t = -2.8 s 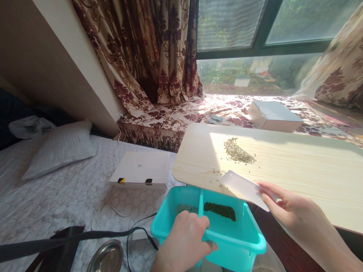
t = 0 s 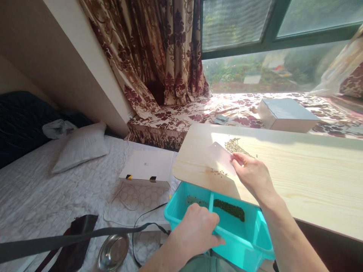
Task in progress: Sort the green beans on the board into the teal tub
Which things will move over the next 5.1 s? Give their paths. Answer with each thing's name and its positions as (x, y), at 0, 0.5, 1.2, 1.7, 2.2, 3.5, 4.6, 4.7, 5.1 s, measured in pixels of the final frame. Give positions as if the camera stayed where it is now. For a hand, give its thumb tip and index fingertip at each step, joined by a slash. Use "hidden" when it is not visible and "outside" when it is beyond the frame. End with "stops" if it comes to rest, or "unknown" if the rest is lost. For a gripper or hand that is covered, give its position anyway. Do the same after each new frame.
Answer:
teal divided plastic tub: (218, 221) (214, 222) (213, 222) (215, 224) (215, 224) (216, 223) (202, 217) stops
white plastic scraper card: (222, 158) (213, 158) (207, 156) (211, 157) (210, 159) (206, 160) (199, 166) (202, 166) (207, 166)
left hand: (225, 244)/(211, 232) (220, 246)/(206, 235) (218, 244)/(205, 233) (220, 249)/(207, 236) (218, 246)/(207, 236) (220, 245)/(208, 233) (207, 238)/(194, 229) stops
right hand: (234, 159)/(229, 156) (223, 156)/(219, 156) (218, 155)/(214, 153) (222, 157)/(217, 155) (221, 158)/(216, 156) (218, 161)/(212, 158) (213, 164)/(208, 163) (216, 163)/(212, 162) (221, 166)/(216, 164)

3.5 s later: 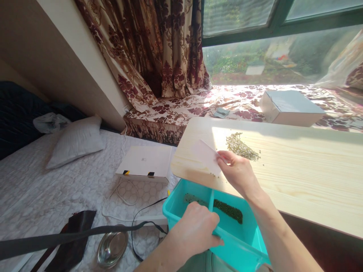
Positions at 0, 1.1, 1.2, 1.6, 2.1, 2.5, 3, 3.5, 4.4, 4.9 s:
teal divided plastic tub: (217, 221) (202, 215) (201, 215) (202, 215) (200, 214) (199, 213) (196, 211) (194, 210) (221, 227) (218, 225)
white plastic scraper card: (206, 156) (199, 163) (203, 163) (207, 163) (210, 162) (206, 164) (202, 164) (213, 165) (255, 179) (234, 171)
left hand: (221, 244)/(208, 231) (206, 236)/(194, 227) (206, 235)/(194, 227) (207, 237)/(194, 227) (206, 235)/(193, 224) (205, 235)/(193, 224) (201, 230)/(189, 222) (199, 228)/(188, 220) (225, 260)/(209, 241) (223, 256)/(207, 237)
right hand: (220, 157)/(213, 154) (214, 161)/(209, 159) (218, 160)/(213, 159) (223, 163)/(217, 160) (224, 163)/(218, 160) (221, 165)/(216, 162) (215, 161)/(208, 160) (224, 166)/(219, 161) (272, 186)/(267, 179) (245, 172)/(242, 167)

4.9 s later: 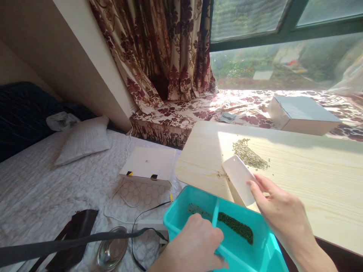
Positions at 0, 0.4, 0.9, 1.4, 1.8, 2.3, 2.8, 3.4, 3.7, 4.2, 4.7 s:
teal divided plastic tub: (223, 236) (219, 231) (219, 231) (219, 231) (236, 243) (235, 242) (232, 239) (230, 237) stops
white plastic scraper card: (241, 180) (228, 172) (245, 191) (253, 194) (258, 203) (256, 198) (247, 194) (245, 193) (246, 195) (244, 196) (247, 200)
left hand: (228, 271)/(210, 249) (224, 264)/(207, 244) (224, 266)/(207, 243) (223, 265)/(207, 243) outside/(222, 252) outside/(222, 252) outside/(219, 248) (236, 271)/(218, 247) (235, 270)/(218, 247) outside/(224, 251) outside/(222, 250)
right hand: (253, 181)/(250, 176) (238, 172)/(235, 168) (260, 195)/(253, 186) (267, 201)/(259, 188) (275, 212)/(268, 200) (273, 201)/(264, 192) (262, 196)/(253, 189) (261, 196)/(253, 189) (263, 199)/(253, 189) (260, 201)/(249, 192) (261, 203)/(248, 194)

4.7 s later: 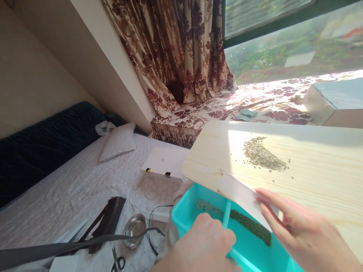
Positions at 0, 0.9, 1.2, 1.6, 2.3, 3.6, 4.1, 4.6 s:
teal divided plastic tub: (233, 237) (213, 226) (206, 220) (197, 217) (193, 219) (192, 215) (192, 214) (208, 230)
white plastic scraper card: (247, 200) (243, 185) (243, 185) (237, 186) (239, 189) (225, 192) (225, 194) (264, 198)
left hand: outside/(222, 250) (216, 259)/(206, 241) (207, 249)/(198, 234) (199, 240)/(190, 227) (197, 241)/(187, 229) (194, 235)/(186, 224) (194, 234)/(186, 224) (208, 255)/(198, 240)
right hand: (261, 204)/(251, 195) (260, 185)/(255, 181) (257, 188)/(253, 179) (251, 190)/(246, 180) (251, 193)/(244, 182) (240, 197)/(233, 188) (241, 200)/(235, 192) (283, 204)/(277, 192)

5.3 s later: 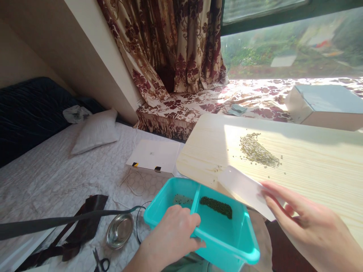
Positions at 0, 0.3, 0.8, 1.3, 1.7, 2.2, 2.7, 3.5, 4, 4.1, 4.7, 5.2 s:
teal divided plastic tub: (201, 222) (193, 216) (189, 213) (214, 223) (228, 229) (219, 226) (211, 220) (210, 220) (210, 221) (209, 220) (209, 217) (204, 214)
white plastic scraper card: (248, 191) (236, 187) (226, 194) (259, 186) (247, 187) (249, 176) (241, 173) (240, 180) (237, 182) (235, 183) (237, 179) (244, 179)
left hand: (202, 247)/(191, 233) (196, 239)/(185, 228) (190, 235)/(181, 225) (213, 254)/(202, 237) (226, 267)/(216, 246) (220, 260)/(208, 239) (212, 249)/(200, 231) (211, 248)/(200, 231) (212, 249)/(199, 232) (210, 249)/(199, 230) (211, 247)/(198, 230) (206, 242)/(193, 227)
right hand: (266, 198)/(257, 185) (254, 195)/(244, 182) (243, 200)/(232, 191) (280, 194)/(272, 184) (264, 193)/(259, 185) (264, 184)/(259, 176) (255, 176)/(249, 171) (254, 186)/(250, 178) (251, 187)/(244, 179) (250, 186)/(244, 178) (252, 185)/(245, 176) (262, 181)/(256, 175)

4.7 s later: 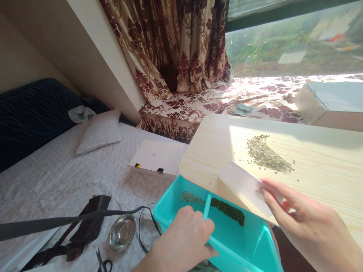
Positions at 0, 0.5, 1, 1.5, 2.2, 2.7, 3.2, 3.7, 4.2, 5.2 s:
teal divided plastic tub: (214, 226) (209, 222) (202, 221) (196, 218) (208, 218) (217, 227) (214, 233) (215, 230) (217, 230) (206, 225)
white plastic scraper card: (246, 187) (254, 186) (248, 185) (236, 184) (252, 180) (264, 176) (247, 174) (239, 171) (238, 172) (230, 176)
left hand: (216, 259)/(203, 239) (211, 254)/(198, 236) (203, 249)/(192, 234) (198, 244)/(188, 231) (204, 243)/(201, 243) (213, 250)/(208, 245) (221, 261)/(209, 243) (221, 259)/(209, 240) (223, 258)/(211, 240) (211, 247)/(200, 234)
right hand: (263, 194)/(255, 184) (274, 191)/(266, 183) (264, 191)/(257, 181) (253, 189)/(246, 178) unknown

